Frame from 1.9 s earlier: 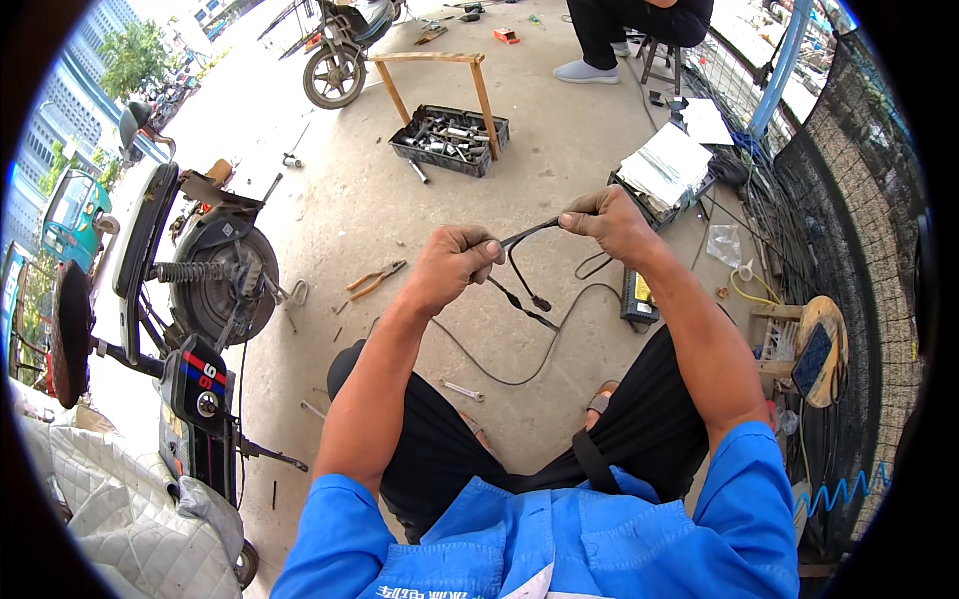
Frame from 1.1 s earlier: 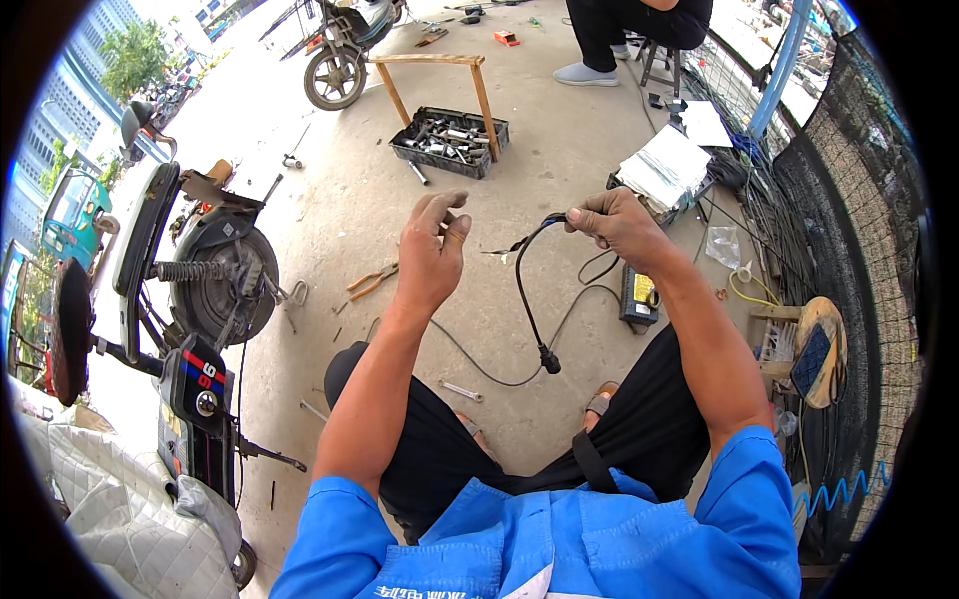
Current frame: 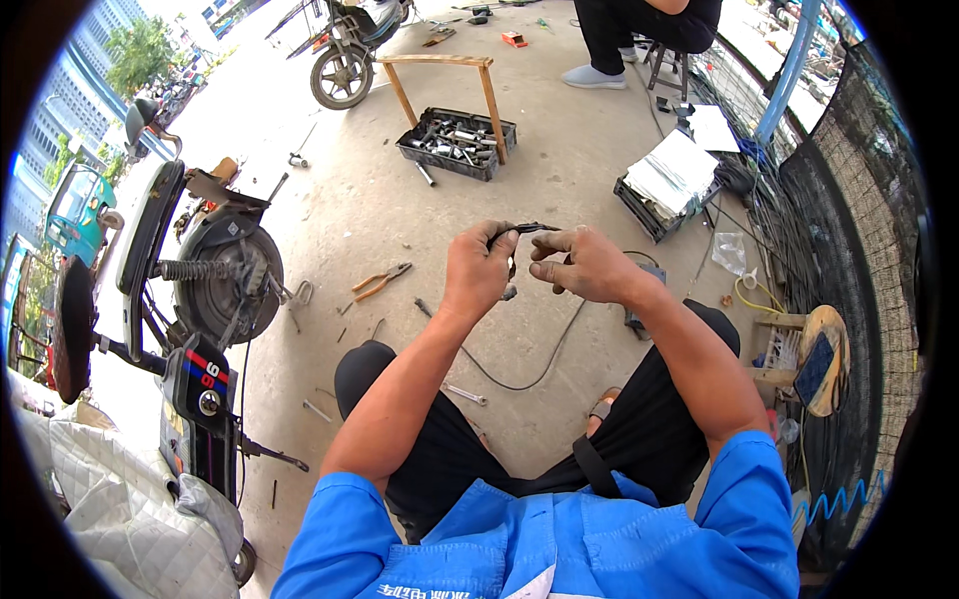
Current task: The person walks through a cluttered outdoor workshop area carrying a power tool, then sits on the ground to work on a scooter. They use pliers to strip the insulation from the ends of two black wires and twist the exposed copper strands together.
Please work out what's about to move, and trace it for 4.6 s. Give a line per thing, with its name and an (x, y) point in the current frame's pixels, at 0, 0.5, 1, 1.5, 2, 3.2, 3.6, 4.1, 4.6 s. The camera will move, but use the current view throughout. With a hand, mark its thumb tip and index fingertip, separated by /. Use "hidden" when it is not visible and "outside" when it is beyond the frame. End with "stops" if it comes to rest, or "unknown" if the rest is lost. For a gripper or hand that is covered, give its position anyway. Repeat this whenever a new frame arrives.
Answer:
short black cable with plug: (503, 247) (482, 273) (429, 252) (431, 248) (443, 246) (487, 252) (490, 257) (500, 268) (500, 260)
black charger cable: (577, 252) (555, 260) (535, 249) (535, 231) (542, 231) (569, 273) stops
taped black wire offcut with connector: (563, 273) (549, 305) (596, 259) (580, 272) (521, 328) stops
left hand: (513, 236)/(515, 235) (500, 237)/(501, 235) (438, 212)/(440, 210) (441, 209)/(444, 208) (457, 218)/(462, 210) (506, 244)/(508, 229) (511, 251)/(516, 235) (523, 249)/(527, 254) (526, 246)/(523, 251)
right hand: (535, 262)/(542, 253) (538, 265)/(542, 278) (595, 230)/(591, 228) (569, 258)/(585, 257) (564, 254)/(561, 255) (552, 200)/(552, 219) (549, 206)/(555, 224) (543, 221)/(552, 230) (527, 244)/(537, 238)

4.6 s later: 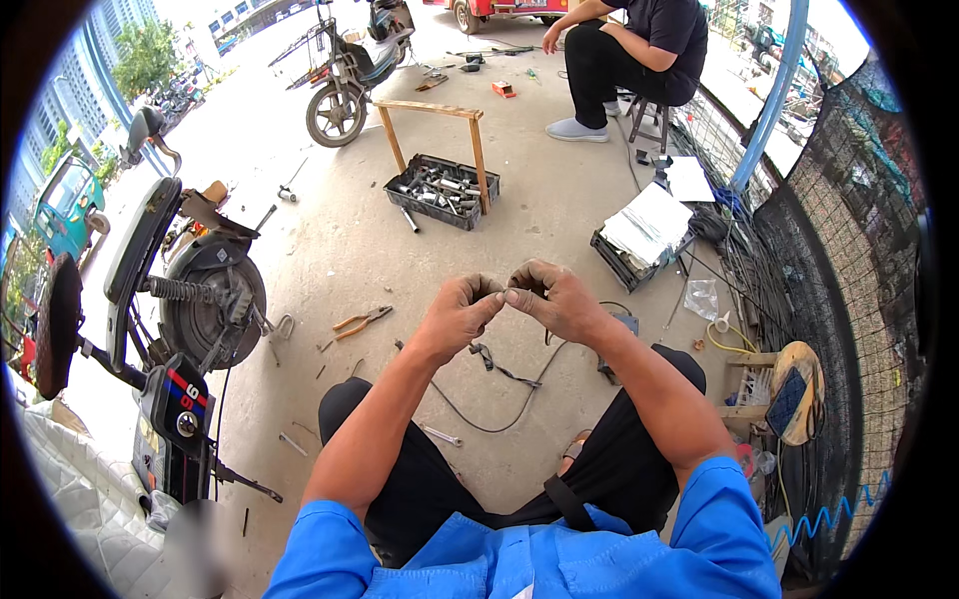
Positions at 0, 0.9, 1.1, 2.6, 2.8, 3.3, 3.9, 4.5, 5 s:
black charger cable: (548, 326) (545, 299) (549, 296) (531, 300) (529, 299) (528, 314) (541, 317) (544, 297) (545, 287)
left hand: (507, 295)/(504, 300) (497, 287)/(500, 291) (496, 288)/(504, 289) (489, 280)/(495, 285) (484, 273)/(489, 276) (481, 269)/(489, 263) (487, 272)/(498, 266) (505, 280)/(511, 291) (493, 269)/(499, 289)
right hand: (508, 293)/(518, 287) (517, 292)/(526, 283) (526, 290)/(530, 280) (529, 295)/(532, 292) (524, 292)/(531, 285) (517, 277)/(520, 276) (522, 278)/(526, 276) (529, 262)/(537, 284) (537, 252)/(529, 275)

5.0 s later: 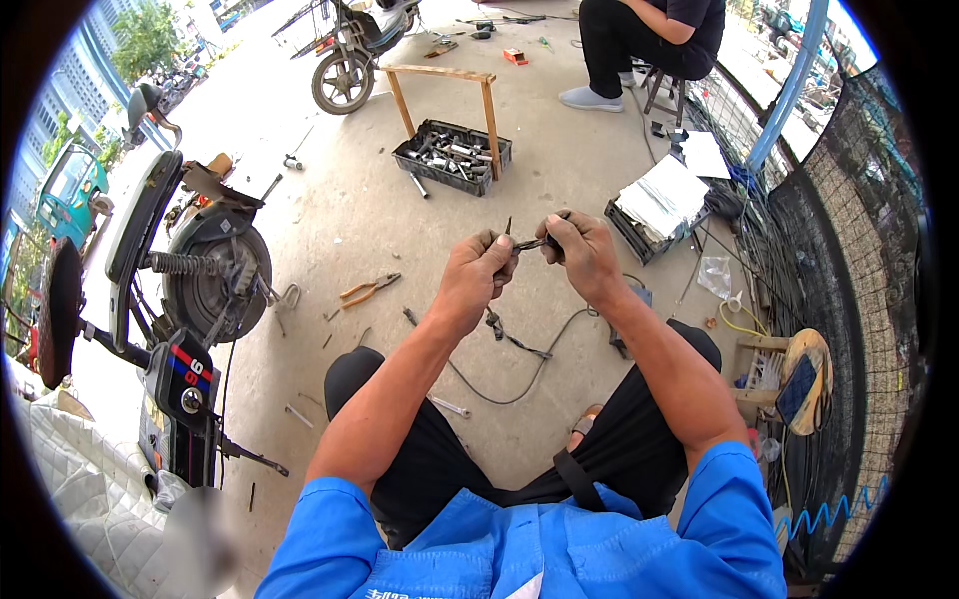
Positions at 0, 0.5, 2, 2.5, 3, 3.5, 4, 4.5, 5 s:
black charger cable: (560, 255) (561, 248) (560, 261) (559, 261) (559, 260) (563, 282) (563, 289) (554, 288) (561, 298)
left hand: (507, 235)/(512, 256) (508, 233)/(513, 251) (518, 252)/(518, 250) (523, 260)/(520, 254) (521, 258)/(517, 253) (512, 245)/(511, 260) (509, 240)/(509, 260) (507, 241)/(503, 262) (521, 251)/(513, 274)
right hand: (553, 218)/(544, 242) (556, 210)/(553, 238) (539, 252)/(540, 247) (546, 255)/(543, 246) (540, 252)/(540, 245) (535, 254)/(534, 247) (535, 246)/(528, 256) (538, 252)/(534, 247) (543, 260)/(538, 256)

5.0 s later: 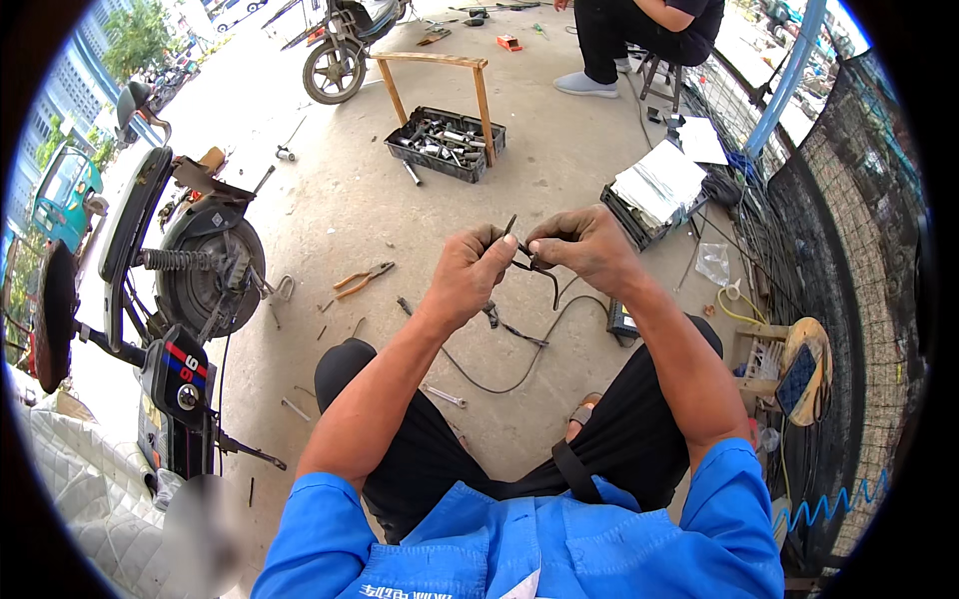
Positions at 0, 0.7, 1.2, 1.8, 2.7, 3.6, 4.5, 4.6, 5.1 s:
short black cable with plug: (503, 261) (505, 270) (507, 265) (509, 272) (479, 272) (474, 269) (480, 272) (480, 273) (491, 256)
black charger cable: (554, 285) (547, 289) (548, 287) (560, 293) (558, 278) (542, 258) (540, 277) (548, 280) (552, 275)
left hand: (513, 237)/(505, 261) (518, 250)/(510, 262) (520, 251)/(513, 263) (520, 263)/(515, 268) (498, 233)/(499, 240) (490, 229)/(491, 240) (499, 235)/(502, 254) (500, 236)/(505, 253) (501, 247)/(499, 250)
right hand: (536, 246)/(531, 242) (536, 258)/(530, 265) (539, 256)/(532, 265) (542, 260)/(534, 272) (527, 236)/(527, 251) (518, 257)/(528, 251) (522, 255)/(519, 244) (522, 248)/(523, 242) (532, 227)/(529, 242)

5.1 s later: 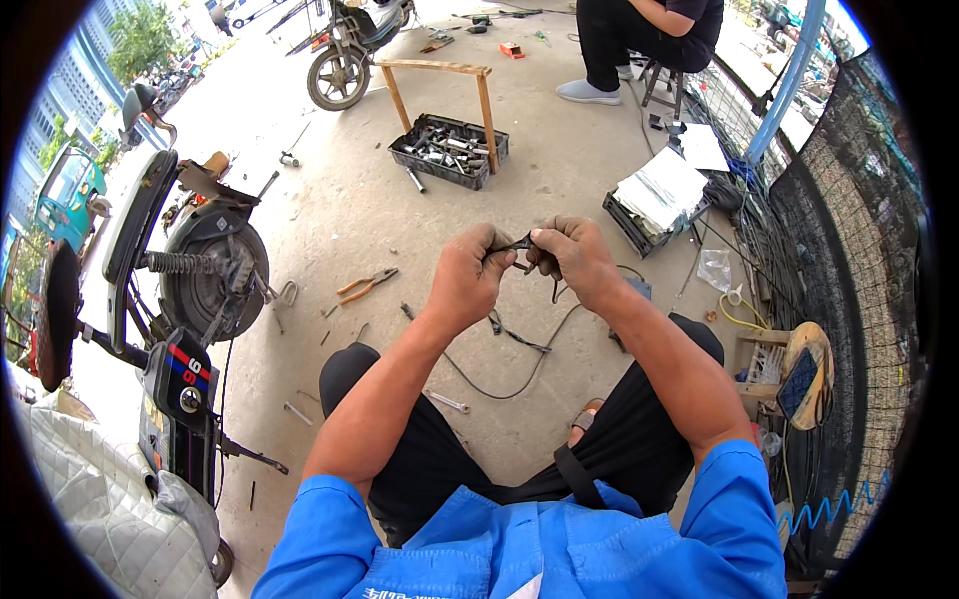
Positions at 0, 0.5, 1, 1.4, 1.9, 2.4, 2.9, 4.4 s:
short black cable with plug: (496, 262) (499, 263) (491, 263) (479, 290) (481, 279) (477, 283) (475, 291) (489, 258)
black charger cable: (556, 282) (555, 290) (516, 277) (521, 281) (519, 281) (519, 283) (515, 278) (557, 284)
left hand: (505, 253)/(503, 256) (509, 247)/(505, 251) (504, 236)/(499, 245) (497, 235)/(496, 249) (501, 235)/(501, 254) (494, 235)/(497, 253) (493, 240)/(498, 255) (500, 238)/(492, 246)
right hand: (536, 234)/(534, 248) (526, 250)/(527, 263) (521, 257)/(528, 242) (523, 269)/(531, 244) (522, 269)/(534, 240) (522, 265)/(523, 253) (520, 265)/(514, 259) (521, 244)/(522, 257)

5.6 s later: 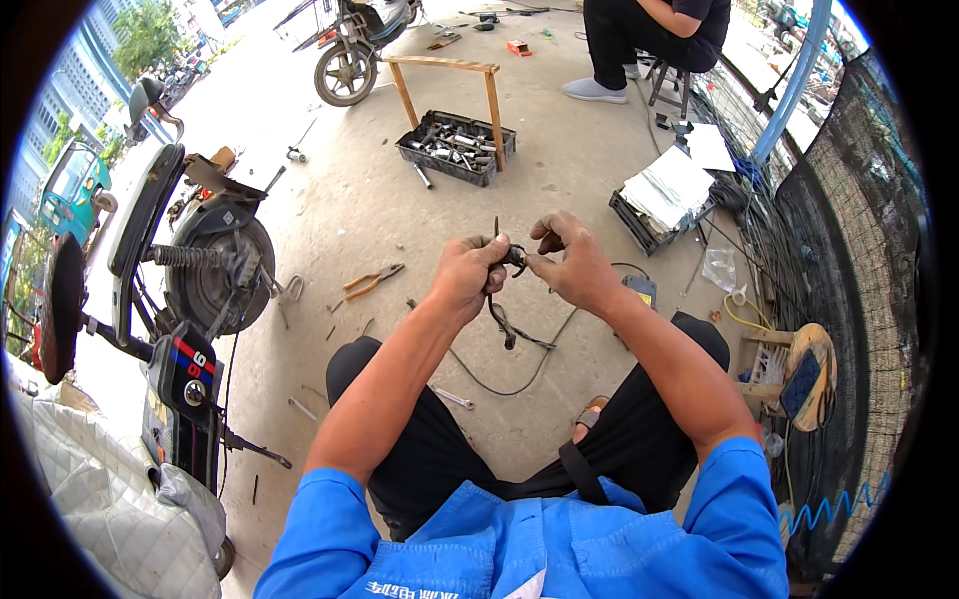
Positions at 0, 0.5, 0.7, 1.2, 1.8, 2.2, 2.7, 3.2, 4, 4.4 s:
short black cable with plug: (490, 289) (484, 287) (494, 281) (512, 263) (506, 260) (491, 257) (496, 268) (487, 278) (494, 268) (502, 265)
black charger cable: (524, 265) (523, 266) (552, 280) (549, 268) (568, 282) (566, 280) (545, 263) (544, 254) (549, 280) (554, 266)
left hand: (504, 235)/(507, 249) (502, 232)/(509, 247) (513, 237)/(520, 252) (528, 250)/(521, 253) (512, 238)/(511, 240) (500, 227)/(499, 237) (507, 234)/(508, 243) (499, 229)/(502, 244) (505, 232)/(505, 239) (510, 234)/(512, 242)
right hand: (532, 258)/(532, 245) (521, 252)/(525, 247) (538, 225)/(537, 232) (548, 214)/(539, 227) (534, 239)/(532, 256) (529, 241)/(537, 253) (534, 260)/(540, 263) (529, 257)/(538, 248) (538, 239)/(542, 240) (553, 220)/(556, 224)

